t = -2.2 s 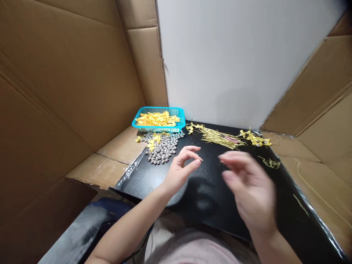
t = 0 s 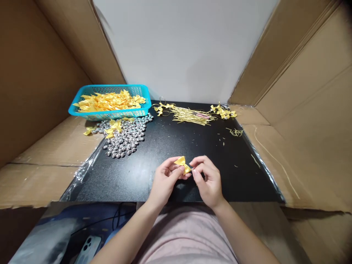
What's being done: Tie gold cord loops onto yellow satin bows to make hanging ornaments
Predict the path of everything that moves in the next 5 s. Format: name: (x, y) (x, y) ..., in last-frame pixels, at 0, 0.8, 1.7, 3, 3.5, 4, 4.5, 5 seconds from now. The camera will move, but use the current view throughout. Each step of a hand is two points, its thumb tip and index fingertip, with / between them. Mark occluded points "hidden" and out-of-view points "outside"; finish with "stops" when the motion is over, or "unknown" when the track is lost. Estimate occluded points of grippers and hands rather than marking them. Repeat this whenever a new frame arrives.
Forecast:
yellow satin bow: (183, 164) (185, 168) (192, 171) (189, 169) (189, 170) (189, 170) (189, 171) (190, 181)
gold cord: hidden hidden (198, 180) (209, 170) (209, 170) (210, 170) (209, 170) (208, 174)
left hand: (186, 167)/(183, 160) (182, 165)/(181, 167) (189, 174)/(189, 166) (189, 170)/(183, 173) (190, 171)/(183, 174) (189, 171)/(183, 175) (189, 172)/(183, 176) (186, 185)/(188, 187)
right hand: (194, 171)/(193, 181) (194, 169)/(190, 175) (200, 167)/(197, 175) (195, 175)/(199, 189) (195, 174)/(199, 189) (195, 175)/(199, 189) (195, 175)/(199, 190) (195, 186)/(194, 197)

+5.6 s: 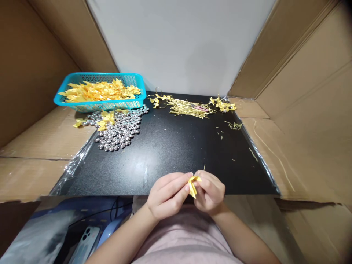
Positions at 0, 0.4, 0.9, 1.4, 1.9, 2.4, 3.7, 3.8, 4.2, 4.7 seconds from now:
yellow satin bow: (193, 184) (193, 184) (192, 183) (188, 180) (186, 172) (185, 170) stops
left hand: (188, 189)/(189, 190) (188, 190)/(193, 195) (191, 185)/(189, 180) (187, 181)/(192, 173) (184, 172)/(187, 166) (187, 172)/(187, 164) stops
right hand: (196, 185)/(191, 191) (197, 186)/(191, 191) (195, 186)/(189, 191) (193, 181)/(190, 190) (191, 178)/(195, 190) (193, 178)/(199, 191) stops

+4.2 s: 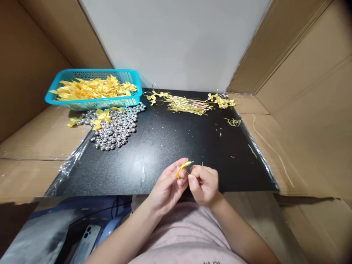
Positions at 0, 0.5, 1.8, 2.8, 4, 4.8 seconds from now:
yellow satin bow: (183, 167) (183, 167) (185, 171) (185, 171) (185, 175) (190, 179)
left hand: (185, 171)/(184, 163) (185, 172)/(184, 163) (183, 173)/(186, 167) (183, 173)/(186, 167) (185, 176)/(187, 171) (188, 183)/(193, 174)

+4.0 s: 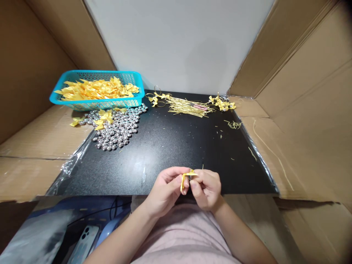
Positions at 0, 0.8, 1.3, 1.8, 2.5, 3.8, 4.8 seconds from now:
left hand: (186, 177)/(187, 173) (189, 184)/(194, 176) (188, 183)/(193, 174) (184, 174)/(185, 167) (184, 173)/(185, 167) (181, 176)/(185, 169) (185, 179)/(189, 173)
right hand: (193, 181)/(192, 194) (192, 181)/(191, 189) (191, 180)/(189, 180) (189, 178)/(187, 178) (189, 177)/(187, 177) (188, 177)/(186, 185) (190, 177)/(189, 183)

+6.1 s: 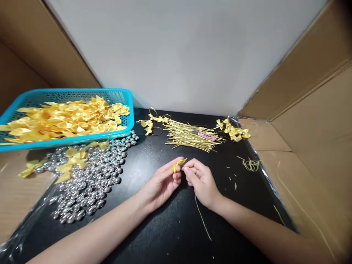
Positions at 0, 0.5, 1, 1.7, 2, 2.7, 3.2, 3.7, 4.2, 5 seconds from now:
yellow satin bow: (178, 164) (178, 167) (182, 170) (182, 170) (182, 171) (183, 174) (181, 178) (179, 179) (179, 172) (181, 168)
gold cord: (197, 204) (199, 197) (202, 198) (202, 198) (203, 201) (202, 201) (200, 201) (200, 208) (198, 204) (201, 207)
left hand: (179, 169)/(181, 160) (179, 170)/(184, 164) (183, 173)/(187, 167) (183, 173)/(187, 167) (183, 173)/(186, 169) (182, 173)/(187, 171) (179, 179)/(186, 175) (177, 179)/(185, 177) (178, 177)/(179, 171) (181, 169)/(185, 163)
right hand: (185, 168)/(185, 175) (188, 171)/(194, 184) (185, 175)/(188, 186) (185, 173)/(184, 185) (184, 174)/(185, 188) (184, 176)/(186, 189) (188, 177)/(184, 187) (184, 181)/(182, 192) (181, 172)/(178, 176) (182, 172)/(179, 176)

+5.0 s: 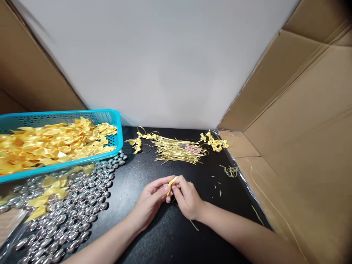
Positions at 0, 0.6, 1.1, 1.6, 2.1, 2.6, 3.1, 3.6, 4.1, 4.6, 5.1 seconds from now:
gold cord: (191, 221) (183, 209) (184, 207) (184, 205) (184, 207) (184, 206) (186, 208) (189, 213) (183, 205) (183, 206) (181, 203)
right hand: (172, 188)/(169, 192) (175, 184)/(175, 188) (176, 187)/(175, 189) (176, 188)/(175, 189) (176, 188)/(176, 190) (176, 187)/(175, 189) (176, 188)/(175, 190) (176, 188)/(175, 190) (176, 190)/(180, 186) (177, 191)/(180, 190) (178, 192)/(180, 192)

